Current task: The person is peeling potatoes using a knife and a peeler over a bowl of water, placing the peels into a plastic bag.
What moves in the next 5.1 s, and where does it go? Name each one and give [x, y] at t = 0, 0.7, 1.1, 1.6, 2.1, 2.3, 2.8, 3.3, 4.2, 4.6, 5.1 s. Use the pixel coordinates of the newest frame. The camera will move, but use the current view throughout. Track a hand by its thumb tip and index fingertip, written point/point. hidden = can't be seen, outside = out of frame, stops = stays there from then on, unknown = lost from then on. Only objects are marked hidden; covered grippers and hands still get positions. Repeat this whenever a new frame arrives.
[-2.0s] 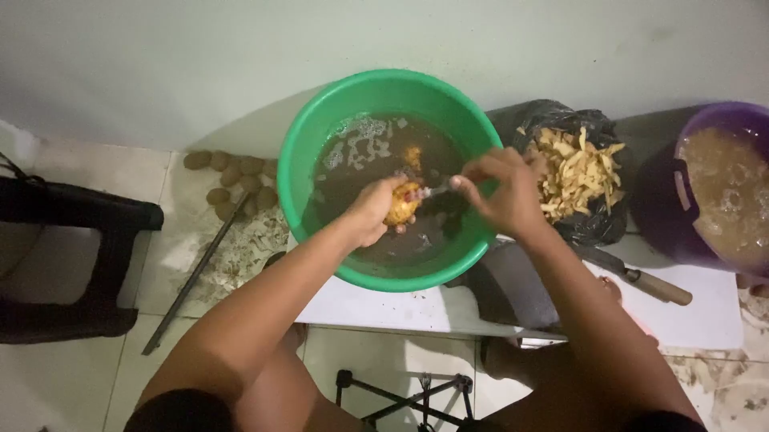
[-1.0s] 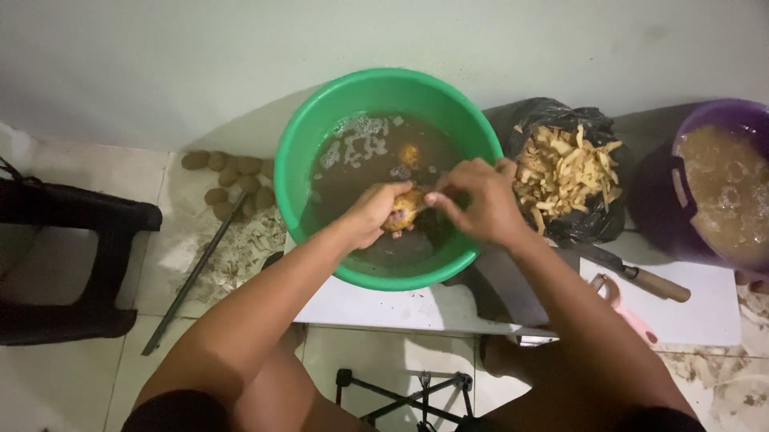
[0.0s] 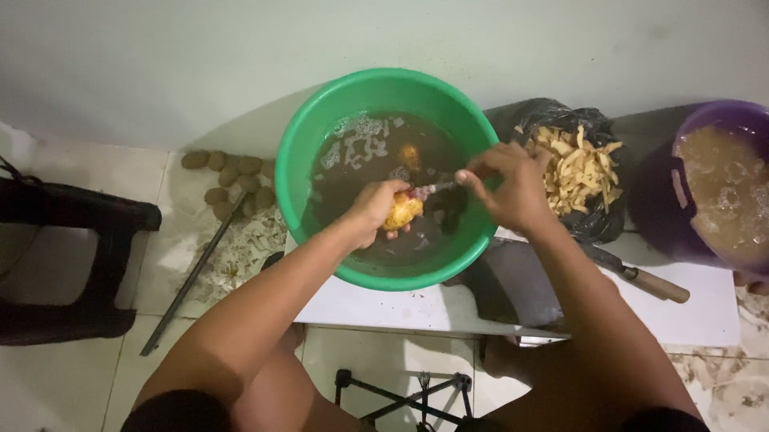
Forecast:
toothbrush: [473, 179] [447, 195] [443, 198] [456, 189] [462, 183] [441, 200] [446, 196] [452, 194] [462, 183] [460, 195] [473, 185]
left hand: [411, 185]/[415, 201] [403, 183]/[407, 201] [401, 185]/[407, 202] [404, 182]/[407, 201] [415, 182]/[412, 197] [415, 188]/[412, 204] [414, 185]/[410, 206] [412, 180]/[409, 201] [414, 185]/[404, 208] [400, 199]/[396, 212] [403, 182]/[402, 204]
right hand: [459, 172]/[466, 174] [430, 201]/[438, 198] [423, 205]/[433, 200] [437, 193]/[447, 189] [446, 183]/[455, 182] [423, 207]/[433, 203] [429, 201]/[441, 199] [431, 198]/[442, 194] [447, 187]/[456, 183] [445, 200]/[457, 194] [456, 184]/[467, 183]

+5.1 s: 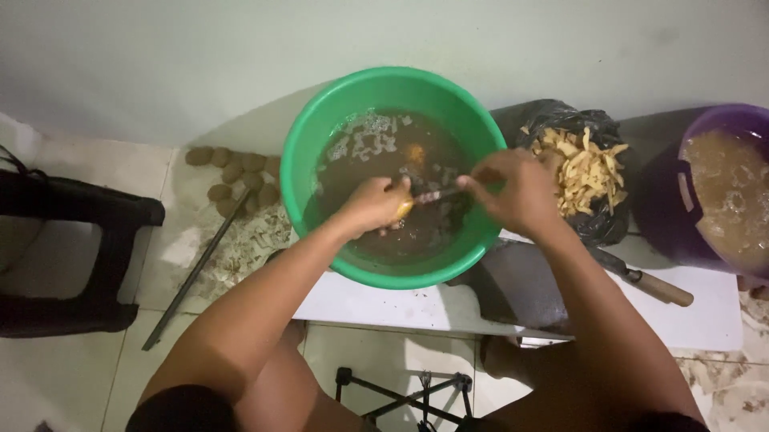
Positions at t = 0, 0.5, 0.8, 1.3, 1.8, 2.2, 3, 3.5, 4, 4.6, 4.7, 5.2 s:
toothbrush: [478, 184] [453, 197] [473, 181] [448, 201] [456, 192] [456, 194] [458, 190] [450, 194] [466, 183] [465, 186] [454, 192] [462, 186]
right hand: [461, 183]/[472, 182] [429, 198]/[436, 198] [457, 180]/[465, 179] [426, 208]/[433, 203] [439, 195]/[445, 193] [439, 198]/[446, 192] [441, 192]/[447, 188] [430, 199]/[437, 195] [454, 184]/[460, 180] [451, 189]/[456, 185] [435, 196]/[445, 191] [449, 189]/[454, 186]

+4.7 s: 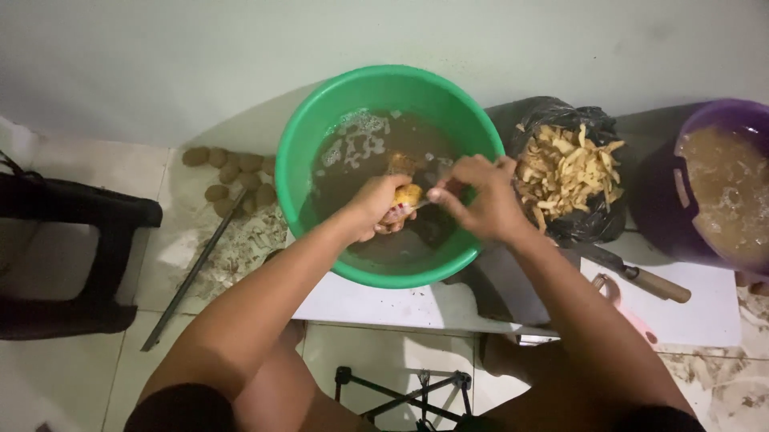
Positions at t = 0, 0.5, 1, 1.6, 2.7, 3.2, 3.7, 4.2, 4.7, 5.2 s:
yellow potato: [404, 200] [399, 200] [405, 207] [401, 203] [399, 203] [398, 204] [399, 207] [401, 202] [398, 181] [375, 178]
toothbrush: [449, 192] [458, 186] [477, 176] [458, 187] [445, 196] [454, 189] [459, 188] [447, 196] [499, 180] [475, 211]
left hand: [408, 177]/[410, 201] [403, 176]/[408, 202] [412, 183]/[420, 203] [405, 176]/[415, 200] [400, 177]/[411, 195] [400, 178]/[409, 198] [404, 181]/[415, 203] [408, 175]/[416, 200] [397, 144]/[408, 167] [370, 145]/[384, 159]
right hand: [431, 196]/[441, 191] [444, 188]/[449, 186] [461, 170]/[469, 171] [442, 189]/[447, 185] [428, 198]/[435, 193] [443, 192]/[447, 189] [445, 188]/[452, 185] [430, 198]/[437, 195] [490, 176]/[502, 176] [450, 212]/[465, 208]

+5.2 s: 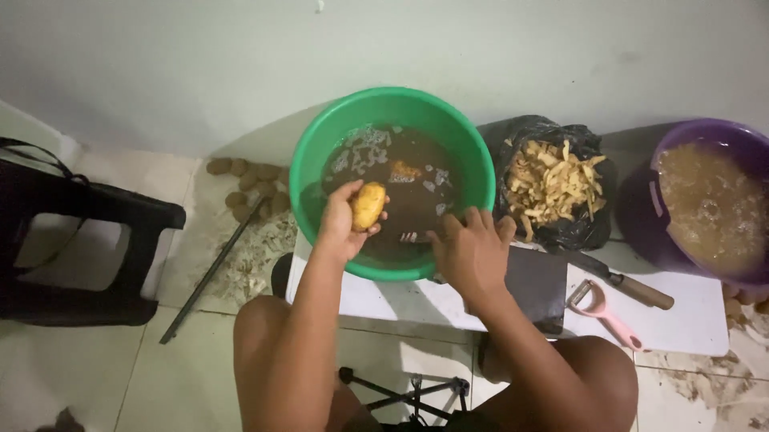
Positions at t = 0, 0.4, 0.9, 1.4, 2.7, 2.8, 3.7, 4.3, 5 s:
yellow potato: [368, 206] [385, 215] [393, 227] [391, 229] [387, 227] [387, 228] [385, 227] [393, 230] [395, 232]
toothbrush: [454, 235] [456, 241] [456, 219] [434, 228] [447, 219] [444, 220] [452, 213] [432, 220] [422, 230]
left hand: [363, 179]/[376, 191] [387, 182]/[399, 197] [364, 175]/[415, 207] [356, 177]/[412, 214] [358, 178]/[407, 209] [358, 178]/[406, 211] [356, 177]/[406, 209] [393, 203]/[409, 208] [394, 209]/[404, 220]
right hand: [433, 236]/[446, 233] [435, 247]/[438, 243] [443, 214]/[453, 216] [417, 229]/[425, 227] [435, 213]/[438, 213] [432, 215]/[438, 215] [441, 211]/[446, 210] [418, 219]/[424, 219] [408, 230]/[421, 232]

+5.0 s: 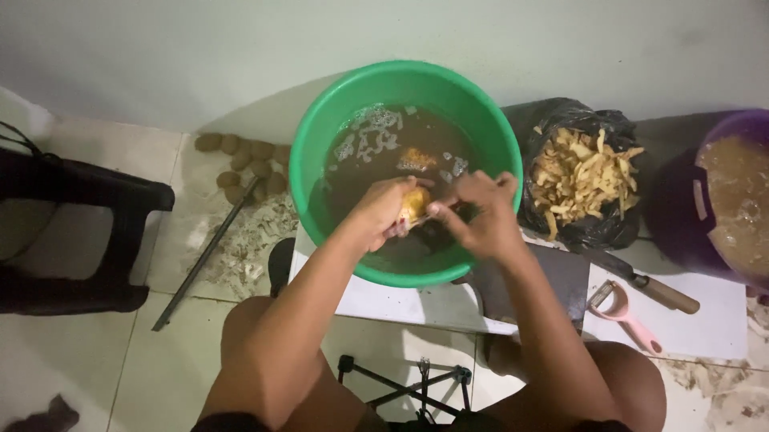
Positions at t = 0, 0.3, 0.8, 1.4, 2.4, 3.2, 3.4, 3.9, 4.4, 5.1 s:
yellow potato: [412, 205] [412, 211] [409, 210] [412, 214] [400, 201] [398, 190] [402, 194] [405, 201] stops
toothbrush: [448, 206] [460, 201] [456, 203] [470, 192] [474, 189] [487, 182] [459, 193] [476, 182] [456, 197] [463, 191]
left hand: [414, 179]/[423, 192] [417, 181]/[428, 194] [416, 182]/[426, 190] [416, 180]/[428, 190] [401, 176]/[415, 180] [408, 158]/[416, 175] [408, 163]/[409, 182] [410, 169]/[419, 185] [407, 170]/[409, 184] [413, 173]/[416, 189]
right hand: [432, 206]/[446, 208] [440, 201]/[452, 204] [436, 202]/[452, 203] [456, 187]/[466, 197] [457, 183]/[471, 190] [470, 175]/[482, 182] [440, 186]/[453, 191] [466, 172]/[475, 184] [439, 190]/[451, 198] [447, 184]/[459, 196]

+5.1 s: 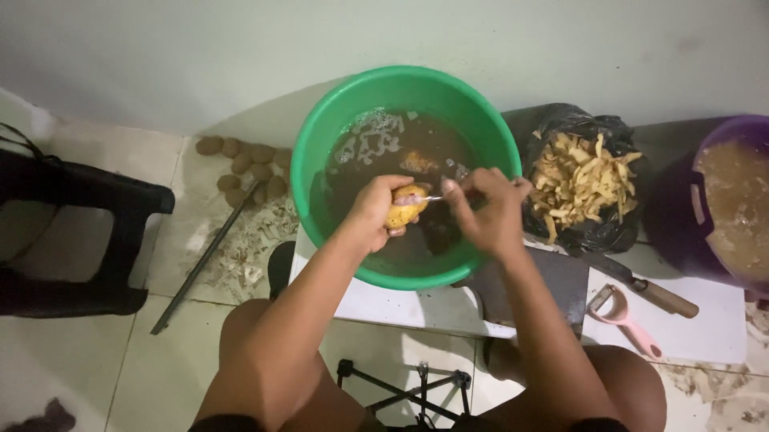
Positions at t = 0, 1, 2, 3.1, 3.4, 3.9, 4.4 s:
toothbrush: [463, 194] [457, 197] [459, 197] [457, 197] [449, 205] [458, 196] [479, 186]
right hand: [447, 187]/[459, 199] [443, 189]/[456, 205] [443, 189]/[455, 202] [441, 188]/[453, 202] [433, 198]/[447, 211] [444, 187]/[455, 200] [470, 177]/[477, 191]

